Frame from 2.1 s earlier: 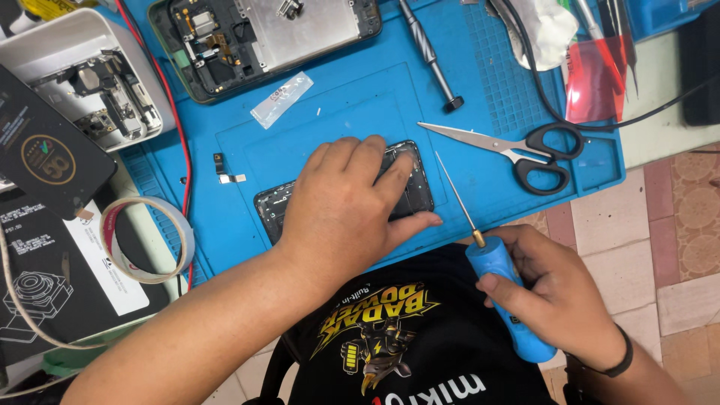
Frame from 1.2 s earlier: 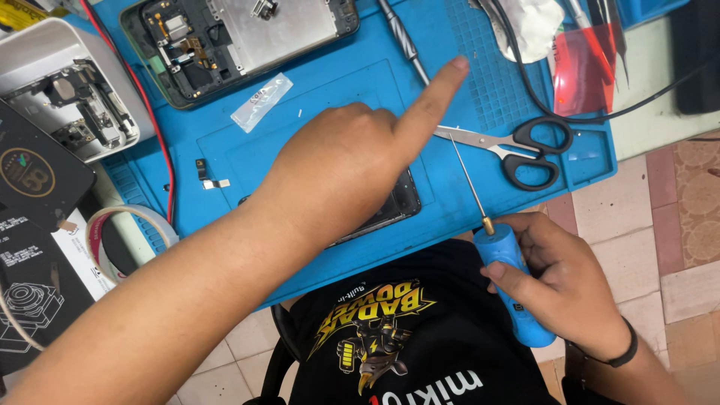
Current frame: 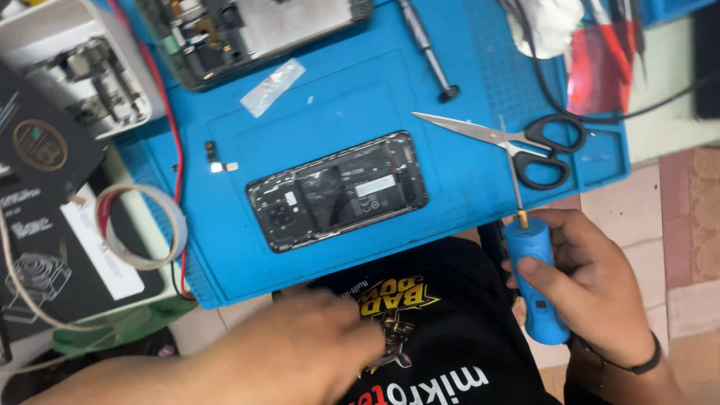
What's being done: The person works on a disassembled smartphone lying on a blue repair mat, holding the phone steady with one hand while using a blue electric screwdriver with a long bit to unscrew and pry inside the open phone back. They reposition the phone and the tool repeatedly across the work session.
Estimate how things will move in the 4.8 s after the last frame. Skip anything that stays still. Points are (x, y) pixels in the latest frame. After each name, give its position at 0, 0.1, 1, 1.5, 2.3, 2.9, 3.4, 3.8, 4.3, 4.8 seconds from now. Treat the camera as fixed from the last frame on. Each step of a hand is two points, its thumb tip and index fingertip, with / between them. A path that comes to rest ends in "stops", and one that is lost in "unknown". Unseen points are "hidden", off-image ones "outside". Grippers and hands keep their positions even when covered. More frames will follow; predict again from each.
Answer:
blue electric screwdriver with long bit: (532, 255) (538, 251) (536, 239) (537, 237) (530, 220) (517, 223) (507, 231) (506, 234) (505, 228) (456, 234)
left hand: (354, 361)/(359, 339) (352, 383)/(359, 358) (357, 217)/(319, 164) (322, 228)/(273, 178) (310, 246)/(248, 181) (300, 257)/(273, 228) (307, 270)/(287, 255) (323, 270)/(287, 242) (314, 259)/(285, 248) (331, 257)/(241, 234)
right hand: (524, 264)/(523, 220) (531, 258)/(529, 219) (532, 249)/(529, 209) (534, 247)/(531, 205) (524, 234)/(521, 191) (514, 240)/(510, 192) (505, 249)/(498, 203) (503, 253)/(493, 203) (503, 245)/(493, 199) (465, 259)/(436, 206)

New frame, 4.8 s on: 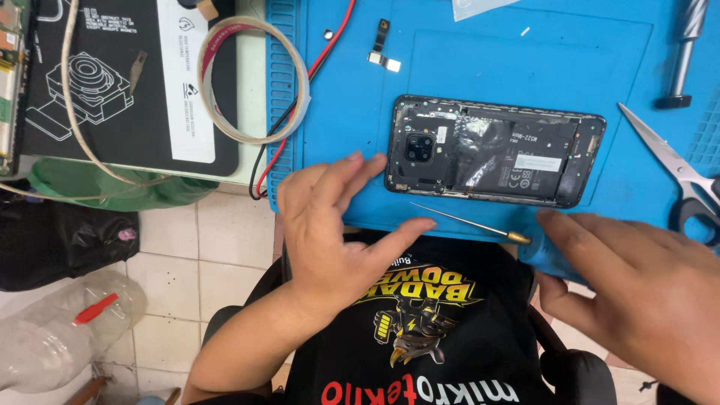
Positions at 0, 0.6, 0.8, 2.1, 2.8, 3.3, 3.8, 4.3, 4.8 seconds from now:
blue electric screwdriver with long bit: (551, 252) (550, 235) (548, 233) (540, 240) (539, 242) (540, 243) (550, 244) (599, 254) (589, 158)
left hand: (422, 220)/(357, 153) (432, 200)/(367, 140) (433, 199)/(368, 139) (433, 202)/(375, 136) (431, 203)/(374, 140) (433, 202)/(372, 138) (433, 208)/(395, 159) (420, 214)/(399, 187) (444, 210)/(341, 97)
right hand: (543, 280)/(548, 217) (542, 257)/(544, 199) (535, 261)/(536, 197) (528, 259)/(532, 202) (524, 260)/(533, 204) (524, 263)/(534, 206) (531, 261)/(549, 210) (578, 278)/(602, 214) (581, 185)/(580, 111)

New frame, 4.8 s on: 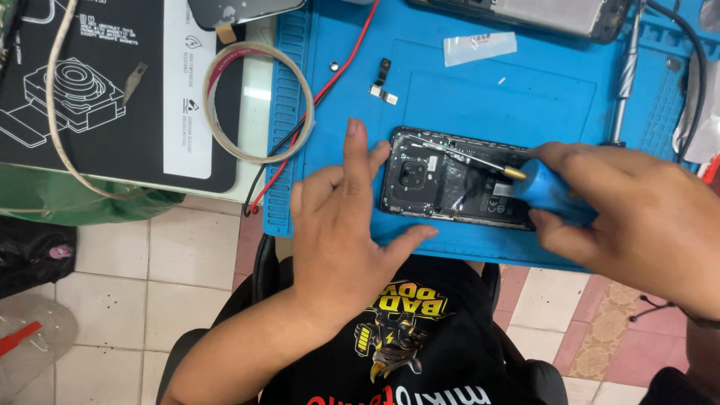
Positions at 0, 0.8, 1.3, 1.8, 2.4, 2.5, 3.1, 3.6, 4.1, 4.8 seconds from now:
blue electric screwdriver with long bit: (548, 189) (543, 183) (567, 141) (573, 127) (571, 125) (568, 130) (566, 132) (567, 132) (625, 205) (600, 267)
left hand: (428, 232)/(345, 126) (434, 224)/(356, 130) (433, 224)/(357, 129) (432, 222)/(352, 130) (431, 223)/(356, 128) (433, 223)/(355, 129) (432, 222)/(354, 128) (433, 222)/(352, 125) (403, 133)/(354, 31) (264, 284)/(254, 280)
right hand: (541, 212)/(541, 150) (541, 211)/(546, 147) (572, 172)/(545, 106) (577, 156)/(547, 97) (576, 151)/(545, 94) (577, 150)/(543, 95) (580, 155)/(541, 97) (576, 152)/(543, 94) (594, 227)/(612, 160) (587, 284)/(597, 227)

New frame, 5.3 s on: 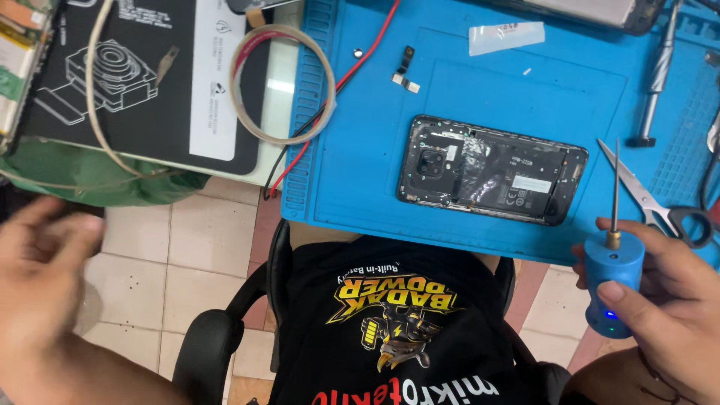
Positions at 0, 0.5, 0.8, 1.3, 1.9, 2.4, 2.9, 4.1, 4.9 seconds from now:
blue electric screwdriver with long bit: (613, 269) (627, 281) (613, 282) (617, 278) (607, 276) (601, 275) (597, 275) stops
left hand: (92, 222)/(59, 199) (406, 246)/(402, 196) (403, 245)/(408, 203) (394, 248)/(392, 194) (404, 252)/(389, 203) (395, 211)/(390, 204) (395, 208)/(381, 206) (396, 217)/(385, 215) (379, 208)/(360, 206)
right hand: (605, 289)/(609, 230) (626, 298)/(624, 234) (604, 298)/(605, 237) (608, 295)/(615, 234) (595, 289)/(601, 233) (586, 288)/(595, 233) (584, 289)/(591, 236) (585, 290)/(585, 235) (582, 292)/(582, 236)

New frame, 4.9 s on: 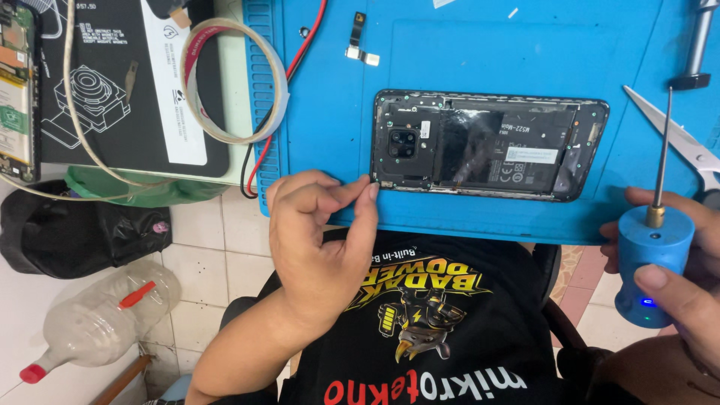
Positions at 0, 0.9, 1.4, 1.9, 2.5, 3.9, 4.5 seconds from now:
blue electric screwdriver with long bit: (652, 251) (650, 249) (645, 249) (643, 251) (643, 250) (631, 243) (634, 244)
left hand: (369, 193)/(337, 195) (370, 192)/(331, 192) (372, 185)/(328, 200) (374, 196)/(321, 189) (361, 187)/(311, 191) (379, 211)/(394, 192) (377, 202)/(377, 178)
right hand: (637, 269)/(641, 200) (633, 266)/(638, 198) (631, 265)/(632, 198) (628, 265)/(627, 199) (628, 264)/(628, 199) (619, 260)/(616, 190) (618, 259)/(617, 191)

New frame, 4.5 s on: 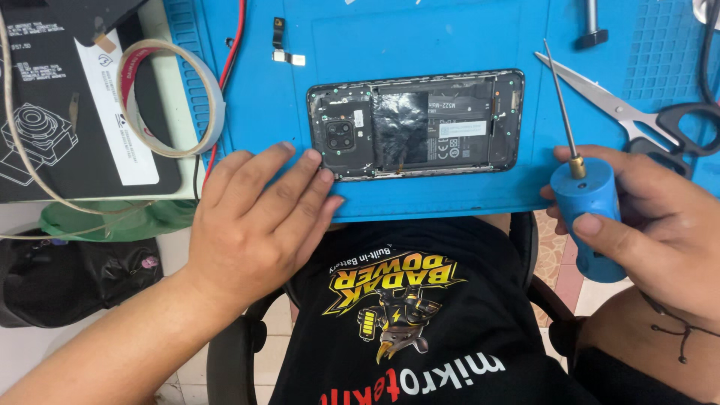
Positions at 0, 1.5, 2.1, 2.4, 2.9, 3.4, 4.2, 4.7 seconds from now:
left hand: (332, 196)/(326, 172) (369, 174)/(325, 70) (403, 175)/(379, 79) (423, 180)/(400, 97) (398, 176)/(406, 98) (405, 180)/(399, 90) (402, 181)/(400, 94) (416, 181)/(415, 79)

